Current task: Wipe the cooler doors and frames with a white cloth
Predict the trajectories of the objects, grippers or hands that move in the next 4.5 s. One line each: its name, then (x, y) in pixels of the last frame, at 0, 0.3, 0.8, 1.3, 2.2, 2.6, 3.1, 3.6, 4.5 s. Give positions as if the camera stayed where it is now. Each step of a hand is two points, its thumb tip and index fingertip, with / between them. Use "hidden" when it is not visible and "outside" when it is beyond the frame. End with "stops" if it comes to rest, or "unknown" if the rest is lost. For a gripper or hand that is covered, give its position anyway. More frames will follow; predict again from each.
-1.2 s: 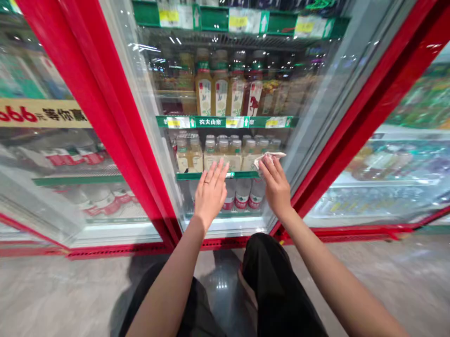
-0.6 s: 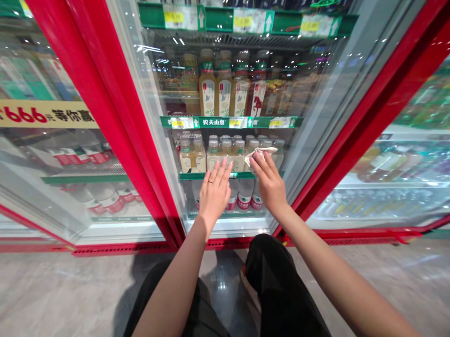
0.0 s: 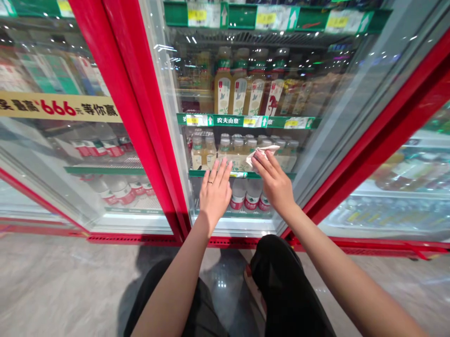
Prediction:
white cloth: (261, 154) (251, 159) (242, 161) (239, 158) (232, 159) (230, 155) (223, 153) (212, 155) (191, 147)
left hand: (226, 183)/(231, 161) (222, 184)/(226, 162) (218, 186)/(221, 162) (212, 185)/(214, 162) (197, 181)/(195, 158) (193, 181)/(188, 156) (187, 180)/(183, 157) (181, 181)/(173, 156) (175, 183)/(163, 158)
right hand: (264, 173)/(255, 159) (255, 176)/(245, 163) (249, 177)/(233, 165) (245, 175)/(228, 162) (237, 174)/(220, 162) (235, 173)/(219, 160) (230, 170)/(210, 157) (219, 172)/(200, 160) (195, 164)/(174, 150)

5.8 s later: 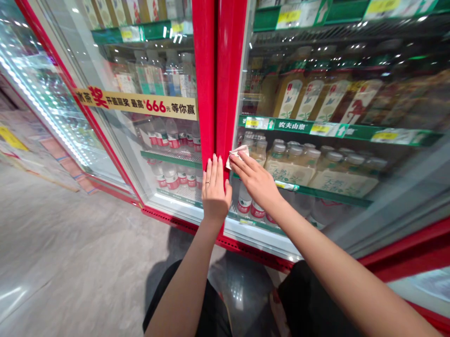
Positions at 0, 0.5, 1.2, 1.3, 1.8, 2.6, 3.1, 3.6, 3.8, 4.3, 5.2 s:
white cloth: (238, 155) (249, 157) (254, 168) (259, 167) (264, 167) (243, 154) (247, 155) (257, 159) (266, 166) (271, 170) (269, 166)
left hand: (224, 183)/(221, 158) (225, 183)/(223, 158) (232, 185)/(232, 161) (235, 186)/(236, 162) (238, 187)/(240, 163) (227, 182)/(224, 159) (227, 184)/(225, 160) (233, 186)/(233, 162) (235, 187)/(238, 163) (240, 187)/(243, 164) (243, 188)/(246, 166)
right hand: (241, 175)/(227, 162) (252, 177)/(236, 163) (259, 186)/(244, 174) (263, 186)/(248, 172) (267, 186)/(255, 169) (244, 173)/(231, 159) (249, 174)/(235, 158) (258, 179)/(246, 161) (267, 185)/(257, 168) (270, 188)/(263, 172) (269, 186)/(258, 169)

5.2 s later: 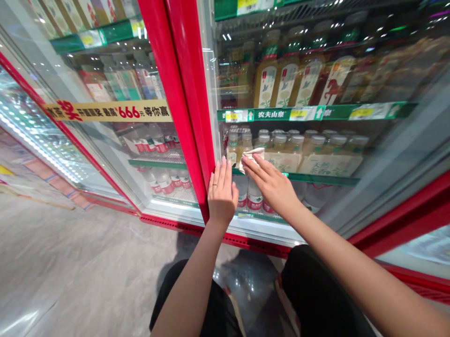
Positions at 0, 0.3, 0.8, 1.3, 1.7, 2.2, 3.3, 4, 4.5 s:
white cloth: (252, 158) (261, 156) (262, 159) (262, 159) (262, 163) (262, 163) (258, 163) (262, 157) (262, 158)
right hand: (255, 178)/(241, 162) (266, 177)/(252, 159) (265, 180)/(254, 163) (265, 181)/(251, 164) (266, 183)/(253, 166) (267, 183)/(253, 166) (264, 182)/(247, 165) (267, 178)/(253, 159) (269, 178)/(257, 160)

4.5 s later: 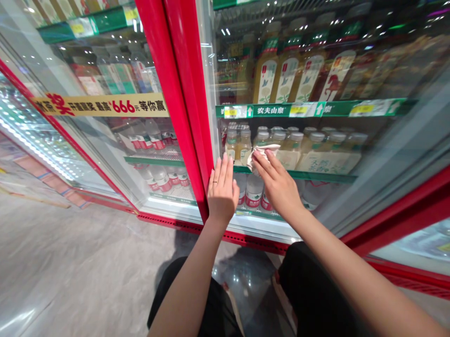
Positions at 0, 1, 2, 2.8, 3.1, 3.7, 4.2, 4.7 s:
white cloth: (262, 154) (271, 160) (271, 164) (271, 171) (277, 162) (286, 165) (301, 164) (318, 162)
left hand: (231, 181)/(231, 157) (233, 181)/(233, 157) (236, 182)/(236, 157) (251, 181)/(257, 156) (255, 179)/(262, 157) (257, 180)/(264, 158) (259, 180)/(268, 156) (264, 185)/(276, 162)
right hand: (268, 176)/(257, 157) (275, 180)/(264, 161) (274, 183)/(259, 163) (272, 188)/(261, 173) (278, 181)/(264, 166) (287, 182)/(281, 169) (299, 181)/(296, 167) (312, 181)/(310, 166)

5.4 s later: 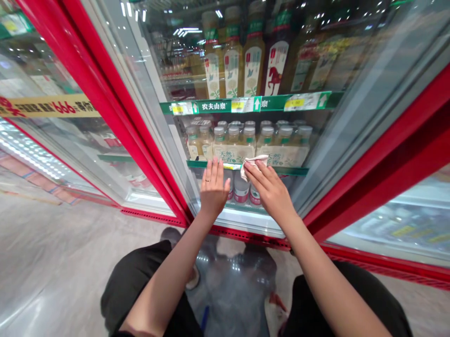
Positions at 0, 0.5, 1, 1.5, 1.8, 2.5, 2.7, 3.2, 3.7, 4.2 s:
white cloth: (254, 166) (271, 167) (269, 163) (276, 171) (296, 165) (314, 170) (324, 170) (331, 177) (340, 175) (368, 167)
left hand: (224, 179)/(220, 159) (247, 181)/(242, 160) (249, 179)/(239, 160) (250, 179)/(239, 160) (251, 179)/(238, 159) (277, 192)/(286, 174) stops
right hand: (256, 183)/(243, 168) (273, 185)/(259, 170) (271, 182)/(256, 168) (280, 187)/(263, 174) (292, 184)/(286, 165) (308, 186)/(305, 168) (315, 187)/(321, 169) (319, 188)/(330, 176) (344, 180)/(336, 167) (372, 178)/(377, 158)

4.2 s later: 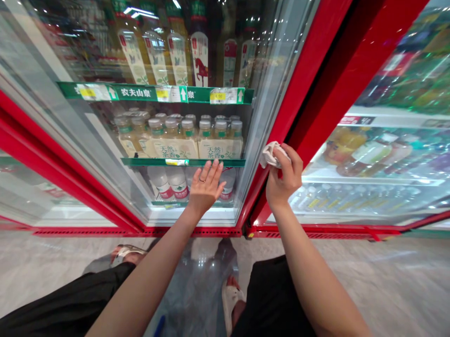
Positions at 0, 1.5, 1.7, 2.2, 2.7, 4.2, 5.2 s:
white cloth: (273, 154) (262, 155) (255, 167) (256, 181) (267, 176) (260, 177) (247, 170)
left hand: (221, 182)/(220, 165) (219, 183)/(220, 166) (218, 184)/(221, 165) (248, 188)/(260, 173) (265, 188)/(276, 170) (254, 184)/(270, 178) (242, 177)/(256, 171)
right hand: (277, 164)/(275, 146) (257, 168)/(250, 156) (257, 172)/(249, 162) (252, 180)/(253, 175) (281, 187)/(273, 170) (284, 183)/(275, 164) (263, 184)/(266, 165)

